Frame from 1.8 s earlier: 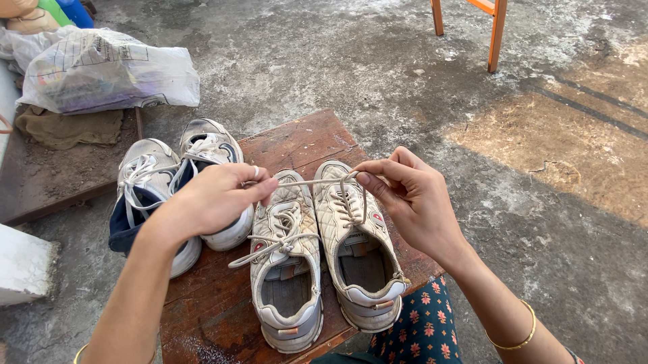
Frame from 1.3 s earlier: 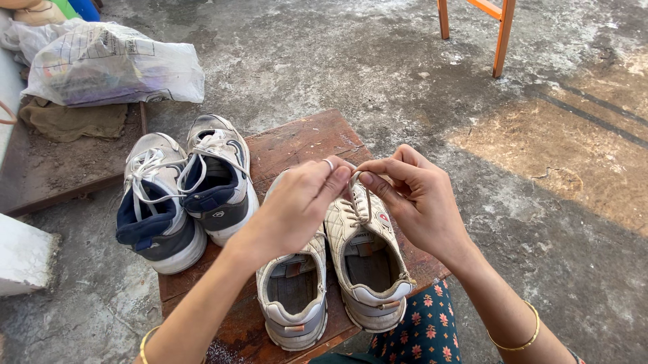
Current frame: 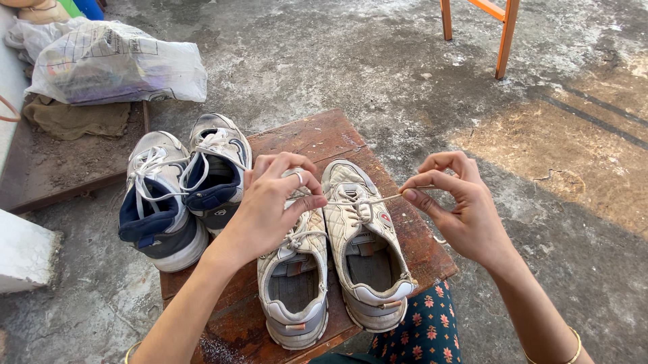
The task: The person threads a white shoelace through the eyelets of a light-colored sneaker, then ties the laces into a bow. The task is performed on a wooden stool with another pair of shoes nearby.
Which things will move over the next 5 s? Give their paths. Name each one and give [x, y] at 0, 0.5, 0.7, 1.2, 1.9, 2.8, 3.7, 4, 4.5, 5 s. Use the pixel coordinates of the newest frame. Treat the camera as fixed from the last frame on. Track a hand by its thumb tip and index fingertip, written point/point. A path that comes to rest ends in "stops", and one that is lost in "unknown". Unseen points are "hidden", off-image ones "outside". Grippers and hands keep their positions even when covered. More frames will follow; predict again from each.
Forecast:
white shoelace: [359, 203] [363, 205] [365, 207] [360, 211] [362, 215] [363, 219] [361, 205] [365, 203] [367, 200] [360, 202]
left hand: [320, 202]/[311, 197] [340, 193]/[341, 190] [358, 207]/[357, 196] [357, 199]/[356, 194] [356, 195]/[358, 190] [331, 223]/[326, 217] [337, 181]/[354, 192] [351, 194]/[360, 196] [354, 202]/[360, 193] [337, 191]/[344, 194]
right hand: [405, 198]/[405, 190] [394, 200]/[386, 201] [395, 199]/[381, 207] [377, 223]/[375, 210] [377, 253]/[371, 241] [406, 203]/[404, 213] [388, 176]/[377, 184] [382, 176]/[372, 190] [381, 190]/[374, 184] [380, 189]/[378, 183]

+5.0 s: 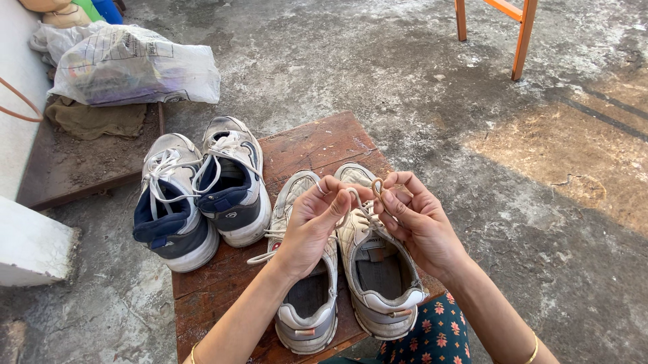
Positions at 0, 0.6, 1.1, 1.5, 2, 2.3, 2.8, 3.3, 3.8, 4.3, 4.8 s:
left hand: [345, 194]/[352, 198] [361, 210]/[367, 202] [362, 208]/[366, 197] [366, 196]/[366, 184] [365, 209]/[365, 203] [365, 220]/[365, 214] [361, 198]/[373, 205] [368, 195]/[374, 207] [379, 188]/[353, 175] [363, 175]/[335, 175] [371, 173]/[350, 173]
right hand: [388, 193]/[387, 186] [382, 196]/[380, 185] [377, 207]/[371, 191] [381, 226]/[385, 214] [386, 222]/[385, 209] [388, 221]/[387, 208] [382, 214]/[391, 187] [385, 212]/[381, 200] [383, 206]/[392, 202] [394, 220]/[397, 222] [381, 245]/[381, 239]

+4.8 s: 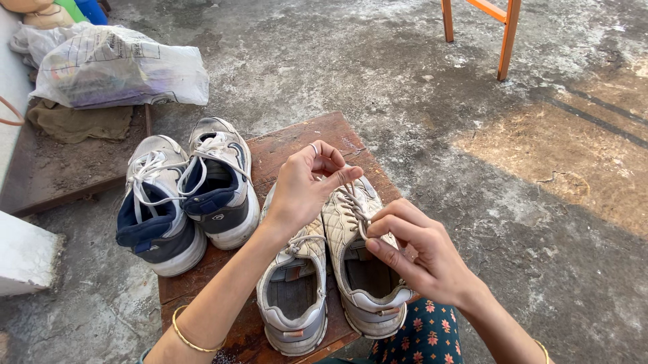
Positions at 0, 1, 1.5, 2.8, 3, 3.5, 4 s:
cream quilted sneaker: [294, 264] [294, 264] [294, 264] [287, 268] [291, 268] [305, 179] [303, 157]
cream quilted sneaker: [364, 250] [364, 250] [364, 250] [357, 254] [355, 252] [388, 159] [389, 130]
white shoelace: [360, 213] [355, 221] [357, 225] [352, 221] [353, 220] [389, 152] [390, 131]
left hand: [362, 171]/[341, 172] [344, 171]/[326, 173] [349, 177]/[330, 178] [279, 271]/[255, 243] [276, 264]/[260, 236] [294, 214]/[259, 174] [294, 196]/[253, 156]
right hand: [371, 243]/[371, 237] [407, 229]/[395, 246] [405, 239]/[398, 258] [380, 249]/[386, 207] [384, 245]/[383, 207] [422, 192]/[436, 137] [421, 168]/[442, 112]

